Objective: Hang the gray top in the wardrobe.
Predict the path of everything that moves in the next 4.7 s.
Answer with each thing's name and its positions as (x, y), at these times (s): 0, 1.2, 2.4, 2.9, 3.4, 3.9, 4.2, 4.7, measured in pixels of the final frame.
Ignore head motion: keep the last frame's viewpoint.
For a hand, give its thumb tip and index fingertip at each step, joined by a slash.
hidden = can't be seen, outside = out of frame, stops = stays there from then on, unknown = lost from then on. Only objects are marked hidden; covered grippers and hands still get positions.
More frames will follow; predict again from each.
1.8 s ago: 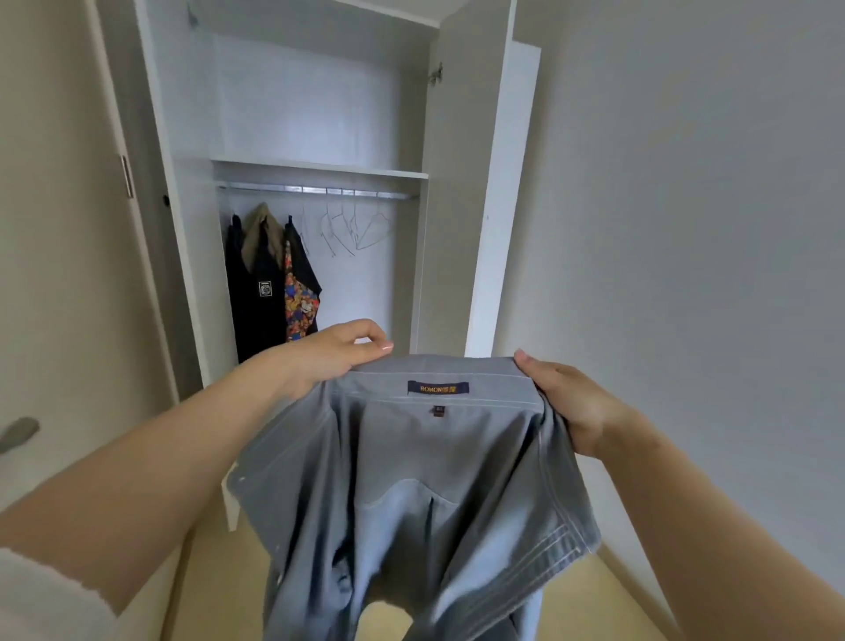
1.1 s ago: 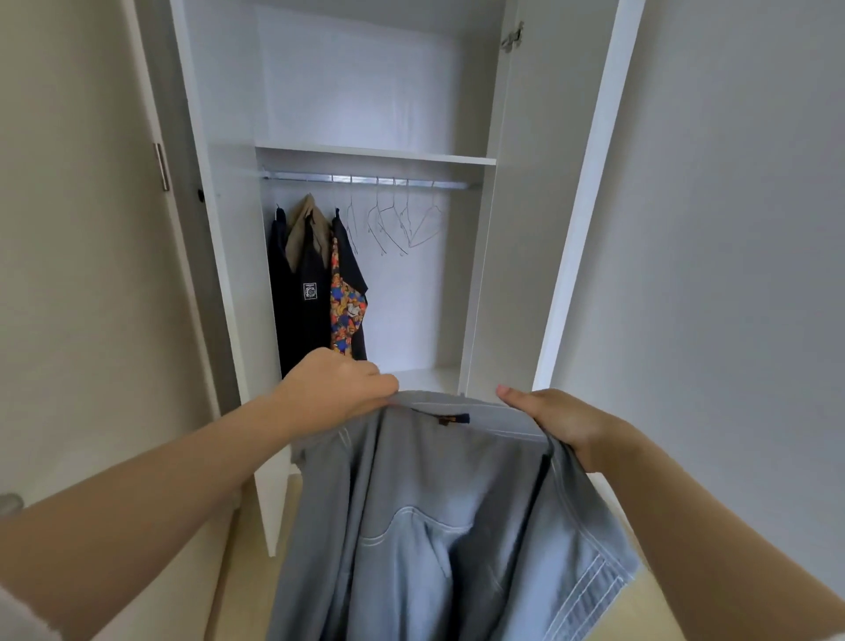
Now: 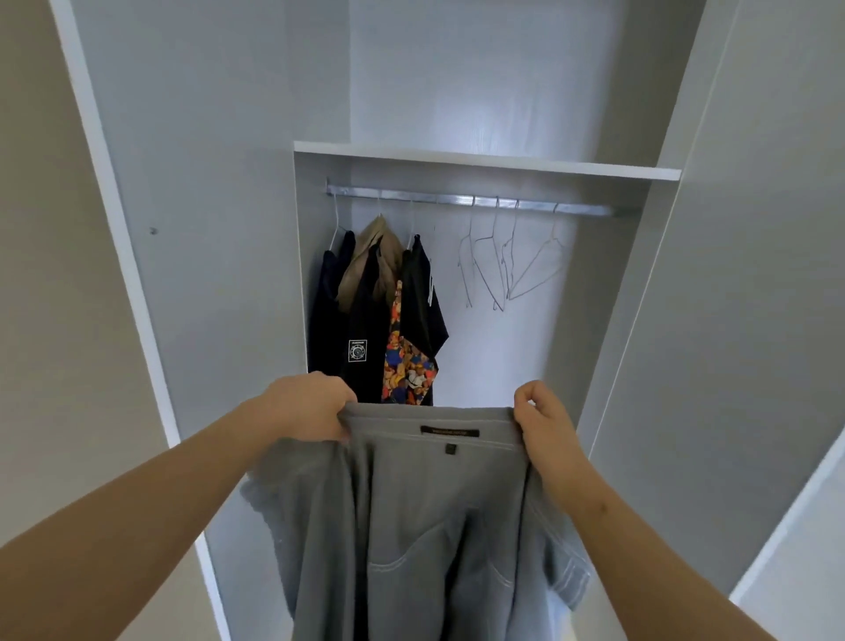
gray collared top: (422, 522) (367, 295) (359, 352) (354, 371) (345, 364) (365, 368) (373, 376) (381, 350)
white hanger: (432, 275) (427, 248) (421, 309) (436, 307) (423, 330) (421, 322) (420, 315) (435, 265)
left hand: (354, 428)/(348, 423) (363, 236)/(377, 241) (358, 271)/(369, 278) (347, 279)/(356, 289) (357, 270)/(360, 285) (369, 282)/(377, 288) (391, 311)/(383, 310) (390, 258)/(397, 243)
right hand: (518, 406)/(513, 411) (424, 261)/(432, 267) (424, 332)/(428, 331) (473, 313)/(469, 332) (431, 323)/(427, 339) (419, 317)/(418, 320) (418, 298)/(419, 291) (418, 345)/(423, 338)

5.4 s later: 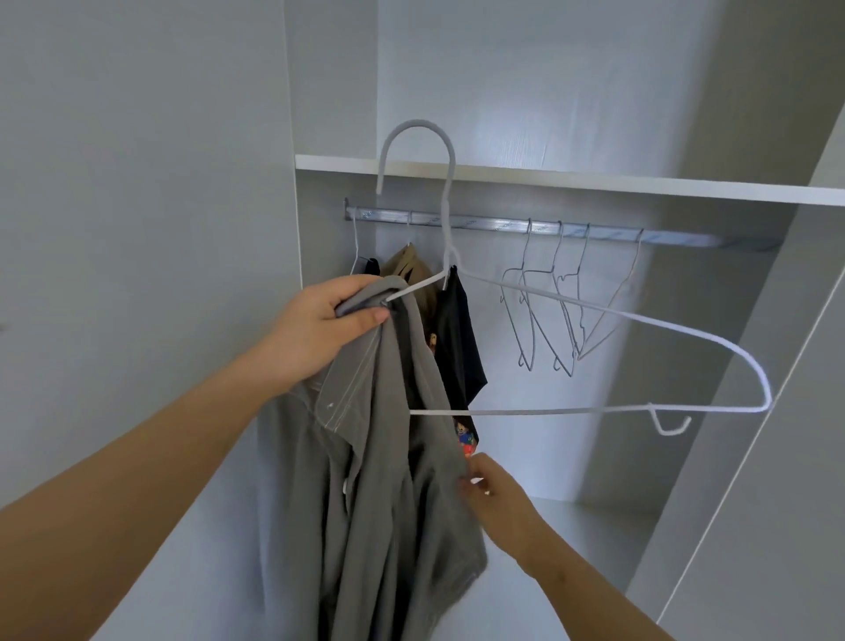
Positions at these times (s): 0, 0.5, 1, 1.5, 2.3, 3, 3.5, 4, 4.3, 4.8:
gray collared top: (376, 476) (444, 500) (470, 551) (446, 522) (463, 505) (459, 513) (484, 526) (631, 533) (579, 498) (489, 356)
white hanger: (482, 330) (469, 388) (470, 483) (489, 399) (480, 403) (481, 394) (498, 407) (685, 423) (582, 389) (490, 253)
left hand: (386, 306)/(402, 284) (362, 367)/(364, 377) (383, 435)/(378, 436) (416, 385)/(424, 368) (437, 466)/(425, 466) (448, 378)/(443, 385) (472, 421)/(464, 417) (536, 414)/(536, 407) (500, 381)/(509, 384) (444, 309)/(439, 295)
right hand: (460, 474)/(456, 486) (562, 458)/(586, 484) (591, 493)/(621, 521) (518, 416)/(530, 442) (509, 414)/(511, 418) (493, 400)/(494, 413) (512, 397)/(557, 439) (701, 435)/(712, 478) (595, 439)/(596, 460) (504, 316)/(493, 319)

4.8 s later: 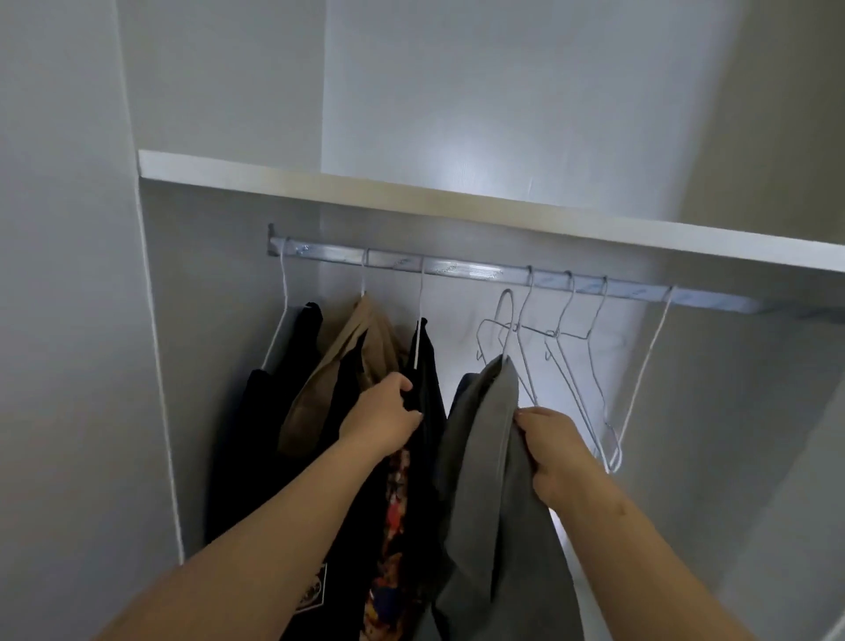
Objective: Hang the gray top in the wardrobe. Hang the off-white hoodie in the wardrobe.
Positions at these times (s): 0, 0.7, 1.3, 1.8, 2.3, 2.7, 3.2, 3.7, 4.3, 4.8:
gray collared top: (502, 515) (479, 431) (464, 438) (470, 476) (473, 559) (473, 559) hidden hidden hidden hidden
white hanger: (507, 344) (488, 292) (482, 293) (492, 300) (492, 311) hidden hidden hidden hidden hidden
left hand: (418, 407)/(410, 381) (411, 373)/(410, 372) (424, 378)/(418, 373) (443, 389)/(436, 369) (572, 595)/(579, 600) unknown
right hand: (513, 425)/(496, 430) (495, 356)/(482, 359) (478, 353)/(468, 360) (484, 403)/(467, 417) (618, 639)/(605, 640) unknown

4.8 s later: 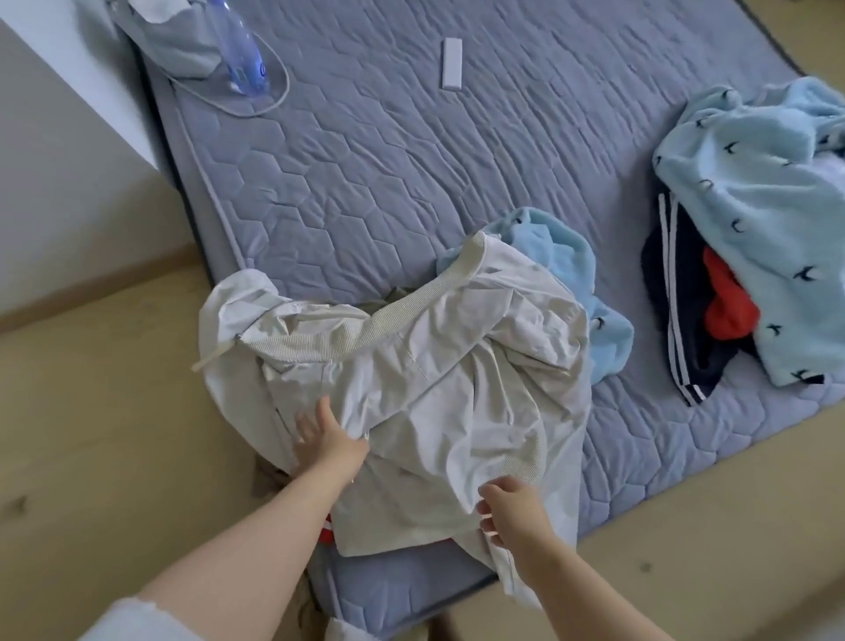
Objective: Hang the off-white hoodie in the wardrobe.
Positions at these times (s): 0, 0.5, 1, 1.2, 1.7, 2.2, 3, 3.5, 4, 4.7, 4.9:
off-white hoodie with lettering: (422, 397) (417, 391) (409, 418) (420, 447) (559, 221) hidden (134, 387) hidden hidden hidden hidden
left hand: (362, 430)/(325, 396) (288, 429)/(288, 430) (346, 469)/(357, 481) (404, 258)/(385, 246) unknown
right hand: (488, 500)/(477, 500) (422, 456)/(416, 467) (493, 356)/(479, 317) (515, 329)/(494, 357) unknown

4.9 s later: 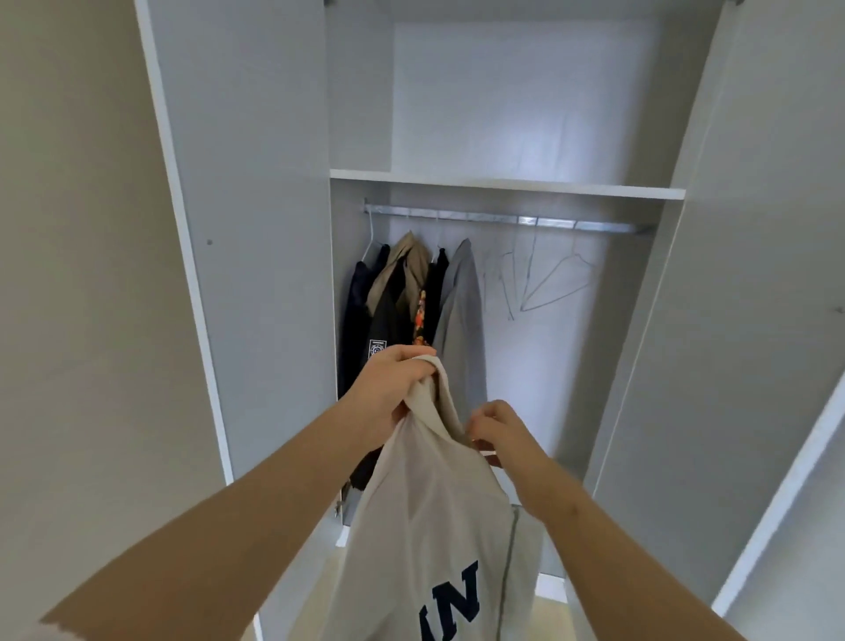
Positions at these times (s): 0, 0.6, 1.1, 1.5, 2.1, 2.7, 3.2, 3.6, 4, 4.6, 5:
off-white hoodie with lettering: (429, 529) (469, 362) (496, 346) (505, 345) (500, 339) (457, 323) (442, 319) (445, 318) (455, 328) (490, 344) (490, 344)
white hanger: hidden (493, 261) (493, 261) (493, 261) (493, 261) (493, 261) (484, 265) (490, 267) (503, 279) (522, 328) (520, 324)
left hand: (429, 364)/(437, 353) (470, 292)/(472, 282) (457, 315)/(456, 323) (508, 316)/(500, 307) (470, 306)/(476, 308) (455, 253)/(457, 255) (442, 255)/(445, 261) (440, 262)/(447, 263) (460, 271)/(464, 277) (496, 289)/(506, 283) (496, 288)/(502, 288)
right hand: (457, 432)/(463, 422) (509, 296)/(500, 299) (515, 280)/(509, 278) (514, 282)/(510, 280) (520, 271)/(517, 270) (491, 270)/(489, 272) (471, 283)/(469, 284) (485, 270)/(480, 274) (501, 286)/(505, 293) (530, 344)/(547, 345) (533, 352)/(547, 354)

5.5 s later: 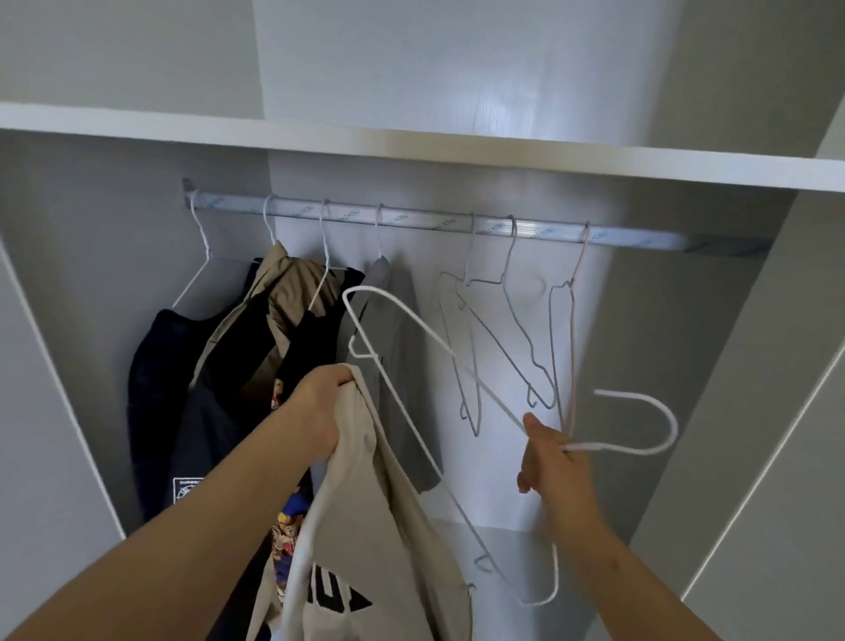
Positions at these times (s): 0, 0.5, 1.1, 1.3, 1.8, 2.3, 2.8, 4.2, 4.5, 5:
off-white hoodie with lettering: (370, 529) (312, 525) (320, 561) (335, 572) (353, 564) (365, 558) (338, 492) (374, 506) (394, 520) hidden
white hanger: (482, 436) (480, 473) (485, 486) (487, 505) (460, 499) (473, 462) (444, 362) (381, 358) (450, 384) hidden
left hand: (358, 376)/(373, 387) (319, 376)/(318, 376) (326, 382)/(322, 387) (370, 395)/(365, 402) (440, 437)/(460, 436) (442, 434)/(413, 416) (381, 322)/(362, 324) (349, 377)/(335, 378) (409, 423)/(408, 402) unknown
right hand: (524, 416)/(529, 463) (520, 437)/(541, 464) (535, 437)/(561, 461) (477, 431)/(491, 478) (447, 453)/(434, 473) (446, 393)/(457, 434) (419, 488)/(430, 442) (432, 380)/(439, 386) (415, 400)/(430, 408) unknown

